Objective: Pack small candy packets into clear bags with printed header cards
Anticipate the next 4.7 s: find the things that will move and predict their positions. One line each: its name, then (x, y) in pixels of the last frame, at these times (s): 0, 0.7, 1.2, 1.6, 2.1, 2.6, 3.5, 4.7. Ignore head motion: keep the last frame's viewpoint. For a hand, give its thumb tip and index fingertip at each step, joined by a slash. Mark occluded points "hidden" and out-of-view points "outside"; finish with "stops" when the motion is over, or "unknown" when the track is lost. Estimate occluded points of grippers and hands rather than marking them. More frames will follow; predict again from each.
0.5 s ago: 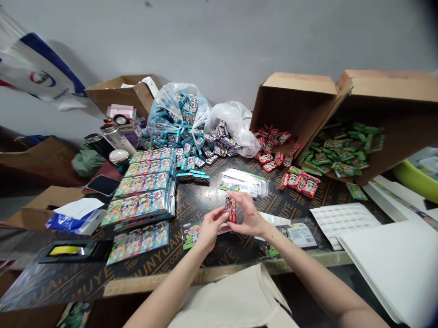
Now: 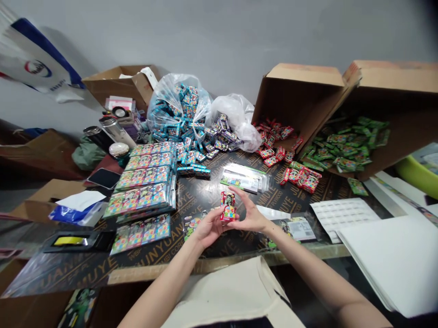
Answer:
red candy packet: (229, 206) (239, 217) hidden hidden hidden hidden hidden hidden
green candy packet: hidden hidden hidden hidden (264, 194) (237, 206) hidden hidden
clear bag with printed card: (200, 224) (212, 219) (215, 214) (217, 214) (218, 214) (206, 221) (228, 222) (233, 231)
left hand: (225, 208)/(233, 209) (222, 231)/(222, 200) (224, 220)/(220, 195) unknown
right hand: (230, 224)/(232, 189) (242, 230)/(236, 199) (274, 181)/(279, 167) (315, 161)/(317, 160) (269, 182)/(264, 174) (242, 221)/(238, 192) (239, 188)/(241, 184) (239, 208)/(234, 208)

